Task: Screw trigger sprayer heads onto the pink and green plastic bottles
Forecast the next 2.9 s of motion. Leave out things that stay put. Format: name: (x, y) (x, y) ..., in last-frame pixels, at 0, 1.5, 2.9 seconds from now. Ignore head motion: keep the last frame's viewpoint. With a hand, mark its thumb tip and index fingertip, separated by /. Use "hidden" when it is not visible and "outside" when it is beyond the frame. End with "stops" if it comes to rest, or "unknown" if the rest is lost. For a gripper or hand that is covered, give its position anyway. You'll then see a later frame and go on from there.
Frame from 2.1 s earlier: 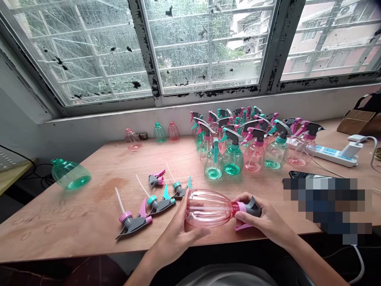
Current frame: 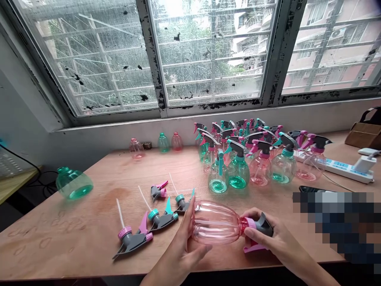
pink spray bottle with grey and pink trigger head: (227, 224) (226, 224) (240, 234)
left hand: (213, 245)/(193, 197) (209, 254)/(196, 202) (202, 276)/(194, 225)
right hand: (243, 228)/(242, 227) (242, 223)/(238, 224) (256, 244)/(254, 241)

